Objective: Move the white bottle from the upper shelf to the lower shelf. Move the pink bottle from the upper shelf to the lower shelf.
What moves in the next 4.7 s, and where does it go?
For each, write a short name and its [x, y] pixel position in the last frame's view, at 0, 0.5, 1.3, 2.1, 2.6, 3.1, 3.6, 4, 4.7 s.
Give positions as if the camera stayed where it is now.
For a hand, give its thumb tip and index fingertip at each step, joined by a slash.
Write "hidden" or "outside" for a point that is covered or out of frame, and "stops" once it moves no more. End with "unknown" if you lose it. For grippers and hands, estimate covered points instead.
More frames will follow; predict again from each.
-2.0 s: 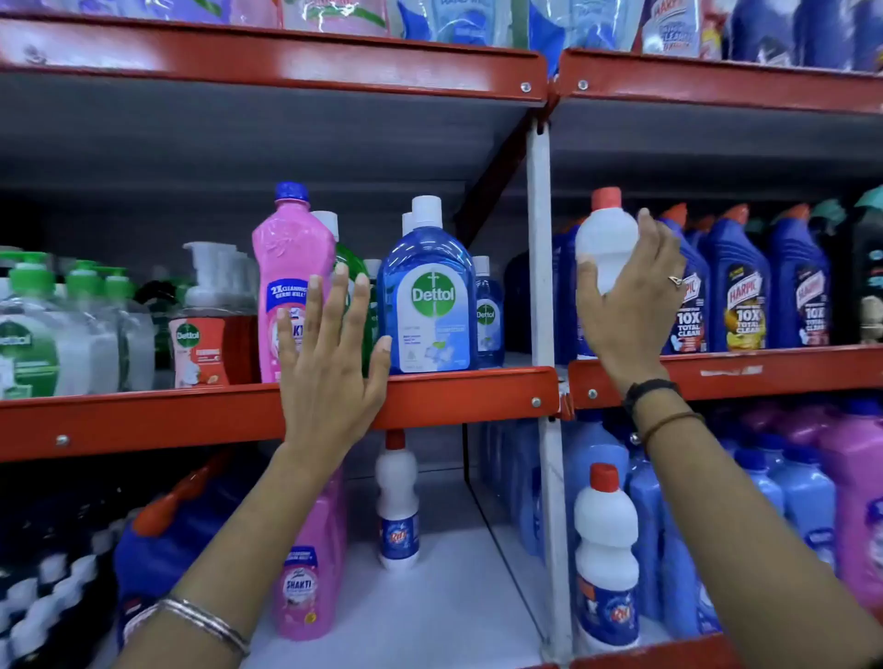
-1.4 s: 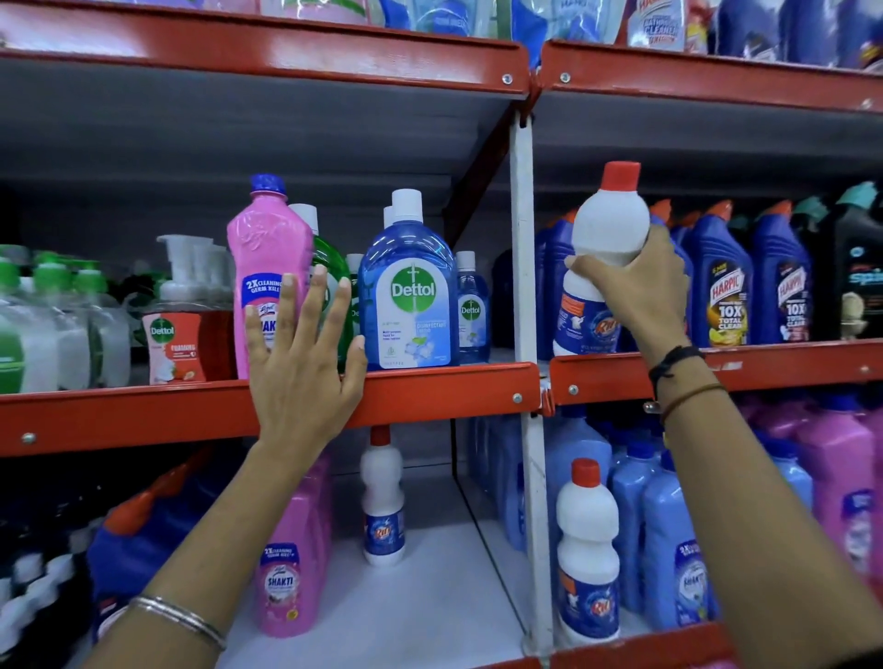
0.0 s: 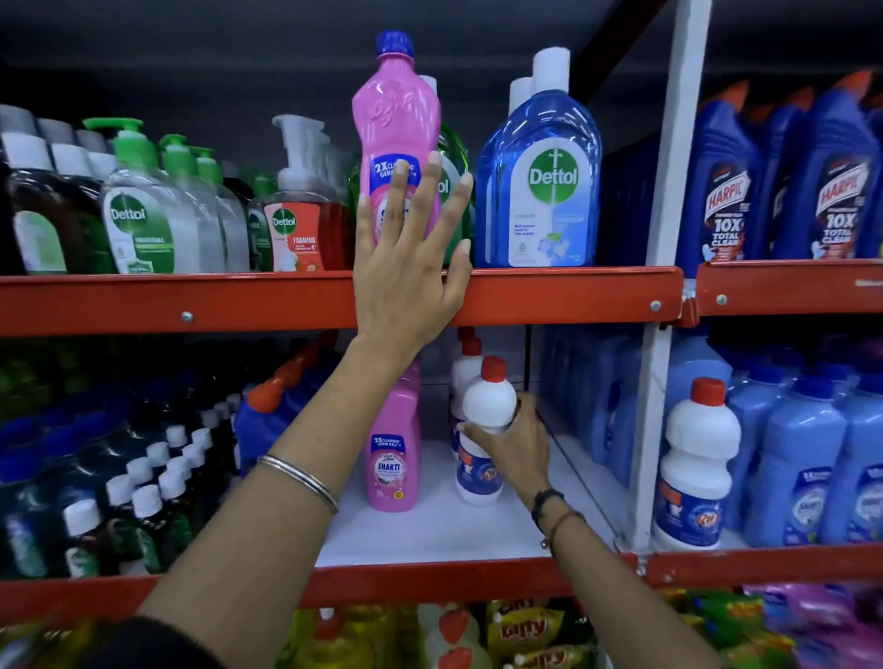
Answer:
white bottle with red cap: [484, 432] [474, 426] [461, 421] stops
white bottle with red cap: [695, 466] [695, 466] [695, 464] [559, 447] [484, 463] stops
pink bottle with blue cap: [396, 149] [396, 149] [396, 149] [396, 149] [396, 149] [396, 149] [396, 149] [401, 154] [408, 310]
left hand: [456, 240]/[456, 174] [456, 240]/[456, 174] [459, 241]/[459, 175] [455, 240]/[456, 173] [455, 241]/[453, 175] [435, 235]/[420, 174] [332, 255]/[312, 194] [321, 264]/[298, 201] [323, 269]/[305, 208]
right hand: [459, 428]/[504, 400] [445, 419]/[493, 403] [673, 463]/[726, 431] [533, 439]/[587, 401] [458, 455]/[507, 425] [477, 428]/[533, 400] [365, 188]/[447, 149] [348, 157]/[442, 146] [360, 310]/[458, 288]

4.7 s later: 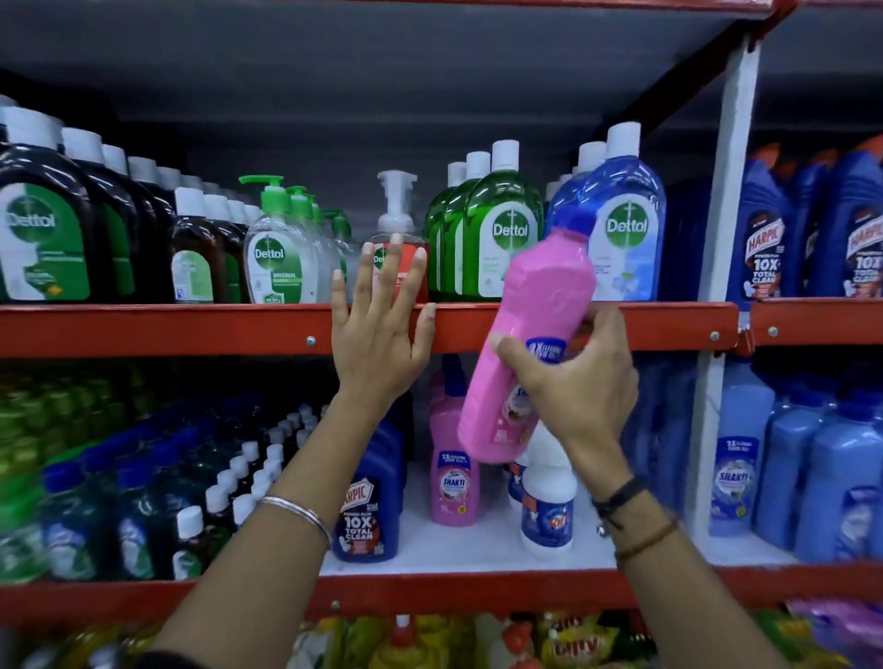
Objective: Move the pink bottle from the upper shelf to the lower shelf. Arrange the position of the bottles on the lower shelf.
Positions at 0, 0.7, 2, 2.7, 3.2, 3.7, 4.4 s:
white bottle with red cap: [548, 490] [548, 490] [548, 490] [552, 470] stops
pink bottle with blue cap: [528, 338] [457, 479] stops
left hand: [429, 301]/[415, 250] [427, 302]/[415, 252] [526, 451]/[525, 426] [520, 485]/[535, 465] [524, 476]/[532, 465] [436, 490]/[432, 452] [449, 495]/[443, 450]
right hand: [496, 337]/[565, 320] [425, 480]/[486, 462] [613, 478]/[574, 473] [619, 480]/[564, 484] [618, 489]/[580, 488] [518, 489]/[485, 476] [517, 489]/[485, 476]

